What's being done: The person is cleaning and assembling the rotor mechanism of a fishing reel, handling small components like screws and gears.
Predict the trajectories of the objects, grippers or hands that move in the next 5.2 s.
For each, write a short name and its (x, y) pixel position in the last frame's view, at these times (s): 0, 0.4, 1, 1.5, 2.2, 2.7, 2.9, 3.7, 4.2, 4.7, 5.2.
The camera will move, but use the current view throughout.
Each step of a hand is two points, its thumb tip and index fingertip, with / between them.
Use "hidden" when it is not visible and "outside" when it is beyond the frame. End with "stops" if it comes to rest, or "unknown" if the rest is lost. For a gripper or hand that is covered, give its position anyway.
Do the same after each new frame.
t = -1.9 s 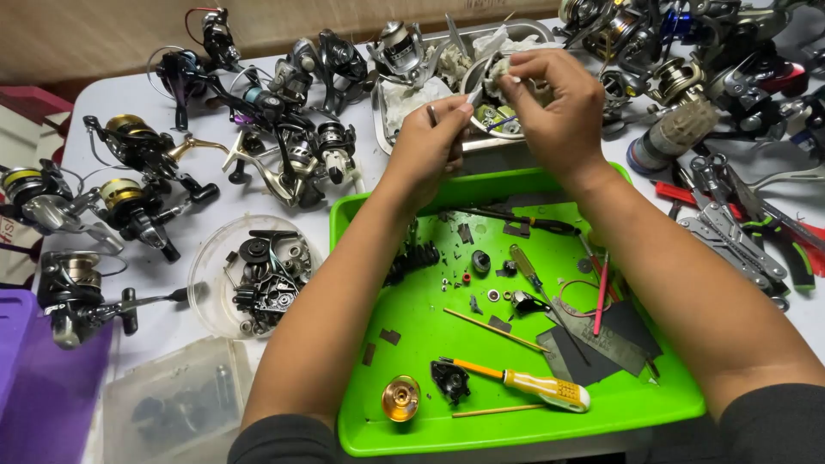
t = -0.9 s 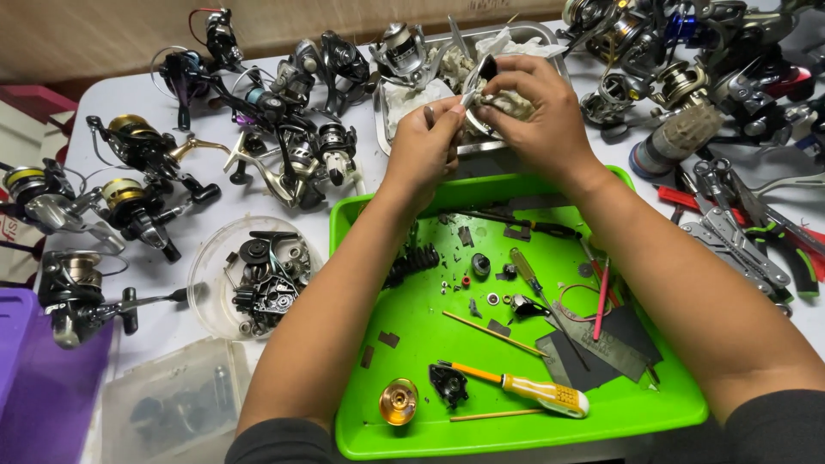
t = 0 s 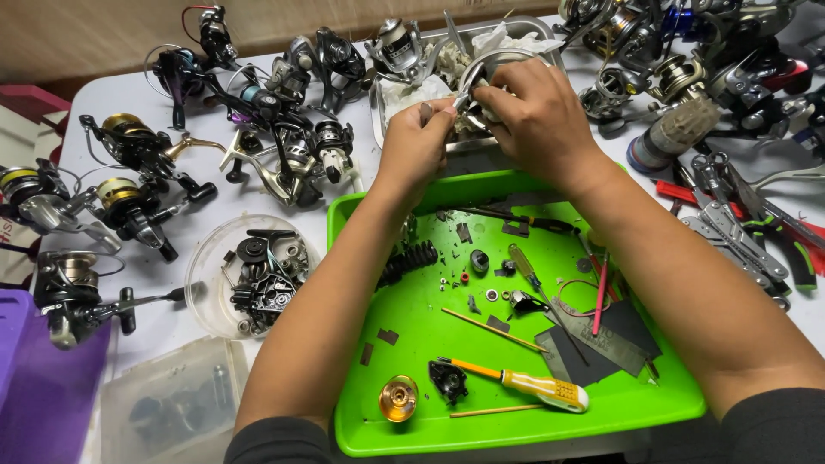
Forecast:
silver fishing reel body: (472, 88) (467, 77) (463, 75) (475, 75) (481, 69) (500, 78) (506, 80) (481, 67) (480, 71) (489, 82) (471, 71)
stained off-white rag: (496, 98) (507, 85) (520, 85) (493, 110) (509, 98) (519, 101) (520, 105) (509, 89) (500, 97) (508, 103) (520, 84)
left hand: (452, 108)/(462, 105) (448, 106)/(460, 99) (440, 99)/(447, 88) (453, 105)/(463, 94) (459, 102)/(468, 87) (475, 112)/(489, 95) (480, 114)/(495, 96) (459, 100)/(470, 84) (460, 107)/(469, 89) (469, 115)/(475, 88) (449, 98)/(456, 85)
right hand: (494, 111)/(481, 94) (503, 86)/(499, 69) (517, 81)/(517, 62) (486, 103)/(484, 91) (487, 95)/(487, 80) (501, 96)/(495, 73) (508, 93)/(500, 76) (487, 86)/(495, 72) (484, 101)/(487, 78) (498, 106)/(495, 91) (518, 90)/(512, 70)

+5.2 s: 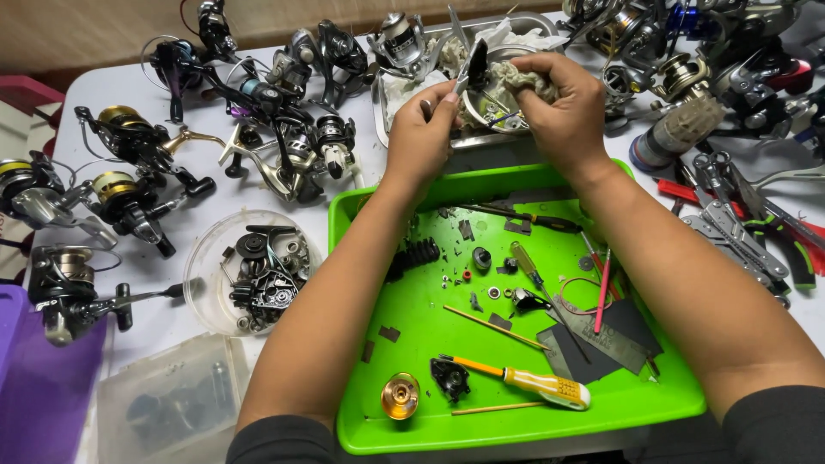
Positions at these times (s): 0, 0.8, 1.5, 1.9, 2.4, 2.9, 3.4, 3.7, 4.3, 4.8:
silver fishing reel body: (473, 67) (492, 79) (509, 80) (481, 71) (485, 63) (493, 72) (490, 71) (488, 78) (472, 64) (491, 83)
stained off-white rag: (522, 81) (522, 89) (544, 78) (525, 74) (528, 88) (535, 82) (531, 79) (524, 74) (531, 56) (525, 71)
left hand: (451, 94)/(457, 82) (473, 110)/(482, 97) (489, 113)/(499, 96) (462, 101)/(471, 90) (456, 97)/(450, 89) (464, 104)/(452, 93) (477, 107)/(479, 66) (470, 100)/(475, 74) (470, 96)/(478, 92) (486, 112)/(490, 111)
right hand: (520, 87)/(515, 66) (513, 89)/(507, 74) (527, 74)/(515, 75) (514, 70)/(516, 54) (510, 78)/(504, 56) (507, 78)/(497, 67) (508, 73)/(500, 71) (516, 66)/(500, 66) (526, 55)/(526, 32) (524, 75)/(511, 46)

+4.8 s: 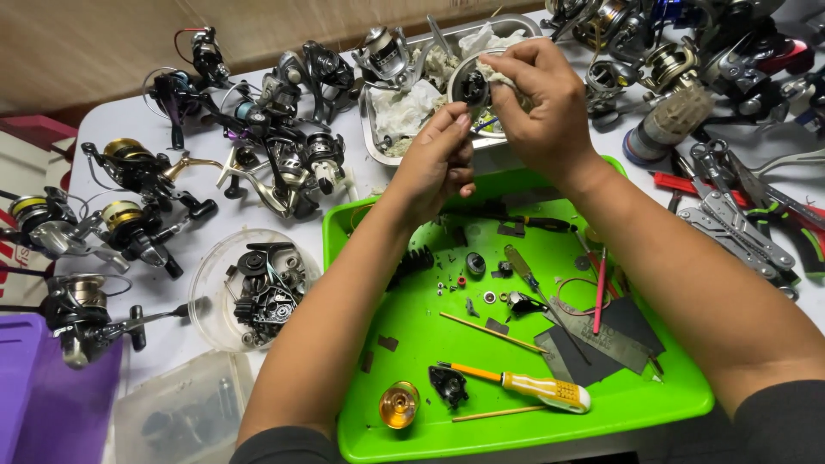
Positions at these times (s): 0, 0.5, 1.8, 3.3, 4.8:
silver fishing reel body: (472, 90) (458, 86) (460, 79) (468, 63) (498, 63)
stained off-white rag: (500, 77) (486, 90) (476, 126) (448, 91) (478, 108)
left hand: (469, 120)/(474, 118) (461, 115)/(468, 112) (461, 100)/(467, 102) (455, 114)/(434, 62) (484, 133)/(452, 55)
right hand: (499, 81)/(485, 54) (476, 92)/(475, 86) (472, 107)/(479, 108) (462, 110)/(445, 109) (478, 87)/(493, 26)

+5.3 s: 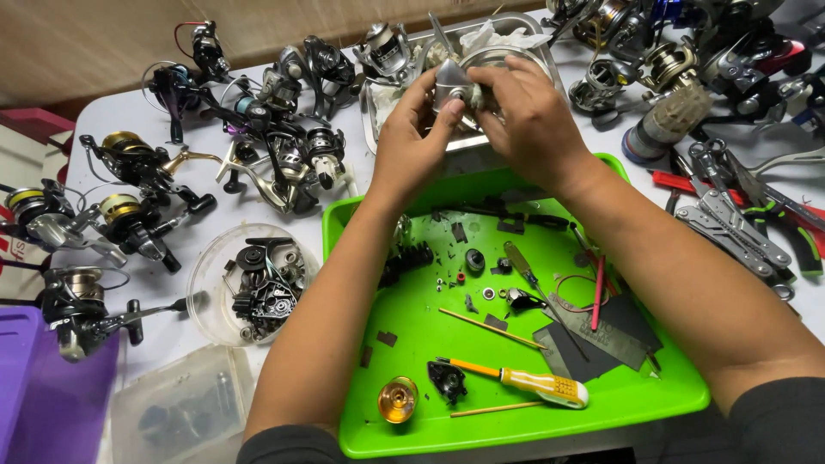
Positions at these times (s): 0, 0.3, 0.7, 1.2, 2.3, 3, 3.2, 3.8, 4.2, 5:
silver fishing reel body: (452, 88) (447, 86) (440, 81) (441, 80) (437, 77) (455, 79) (457, 80) (465, 89) (433, 67) (434, 63)
stained off-white rag: (480, 95) (475, 94) (468, 97) (471, 101) (473, 108) (482, 106) (482, 102) (505, 80) (500, 65) (492, 94)
left hand: (460, 106)/(449, 69) (451, 101)/(440, 66) (442, 97)/(430, 62) (446, 96)/(434, 59) (439, 91)/(424, 56) (457, 104)/(447, 58) (454, 107)/(452, 63) (465, 118)/(466, 71) (416, 83)/(400, 54) (421, 84)/(407, 52)
right hand: (478, 110)/(473, 75) (468, 103)/(470, 90) (478, 99)/(465, 85) (474, 111)/(467, 98) (465, 110)/(476, 109) (484, 121)/(484, 105) (487, 119)/(474, 105) (511, 66)/(497, 61) (511, 63)/(492, 51) (508, 61)/(486, 90)

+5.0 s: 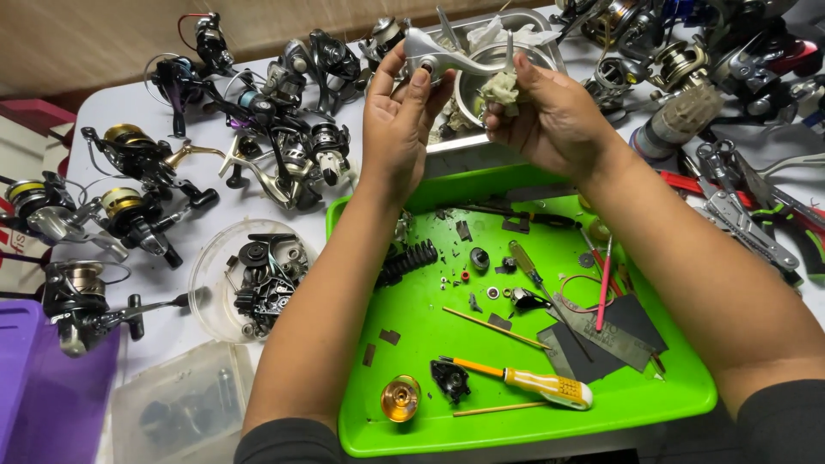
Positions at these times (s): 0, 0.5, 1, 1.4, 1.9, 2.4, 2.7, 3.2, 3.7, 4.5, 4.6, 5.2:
silver fishing reel body: (442, 58) (448, 61) (438, 65) (453, 63) (458, 78) (449, 86) (458, 79) (480, 109) (475, 106) (482, 101) (482, 107) (485, 88)
stained off-white rag: (500, 90) (520, 99) (515, 60) (533, 51) (523, 51) (482, 89) (499, 64) (467, 79) (468, 85) (475, 89) (482, 83) (496, 56)
left hand: (428, 79)/(414, 46) (433, 82)/(418, 56) (418, 78)/(405, 59) (449, 85)/(417, 34) (459, 92)/(465, 75) (446, 92)/(455, 71) (458, 95)/(466, 67) (484, 106)/(464, 62) (460, 106)/(474, 71) (479, 112)/(477, 60) (476, 103)/(478, 66) (494, 130)/(465, 50)
right hand: (518, 58)/(495, 86) (520, 51)/(513, 98) (503, 70)/(496, 71) (516, 60)/(516, 64) (514, 62)/(508, 39) (487, 105)/(469, 75) (498, 74)/(486, 48) (482, 88)/(463, 77) (480, 91)/(466, 84) (489, 86)/(474, 76) (495, 79)/(482, 77) (518, 56)/(507, 52)

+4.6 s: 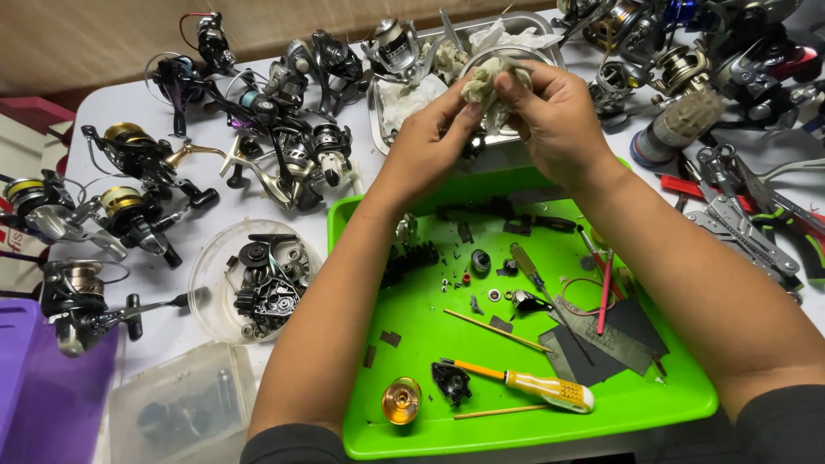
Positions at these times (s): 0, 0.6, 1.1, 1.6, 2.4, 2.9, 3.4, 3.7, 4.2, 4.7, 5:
silver fishing reel body: (487, 110) (490, 91) (504, 100) (502, 104) (495, 124) (444, 88) (427, 79) (430, 84) (432, 82) (439, 86) (455, 88)
stained off-white rag: (487, 85) (502, 59) (516, 63) (514, 70) (515, 81) (505, 69) (454, 100) (464, 97) (484, 99) (474, 93) (489, 103)
left hand: (481, 105)/(483, 69) (498, 132)/(471, 52) (502, 146)/(495, 74) (494, 133)/(493, 89) (489, 130)/(491, 90) (448, 96)/(433, 74) (417, 80)/(407, 71) (453, 87)/(447, 80) (457, 89)/(453, 76) (453, 84)/(452, 48) (464, 85)/(472, 54)
right hand: (501, 81)/(487, 80) (524, 59)/(513, 54) (530, 55)/(528, 64) (525, 57)/(528, 74) (503, 78)/(506, 76) (517, 70)/(514, 67) (451, 126)/(454, 114) (456, 125)/(458, 118) (477, 104)/(481, 101) (472, 118)/(458, 75) (477, 110)/(464, 80)

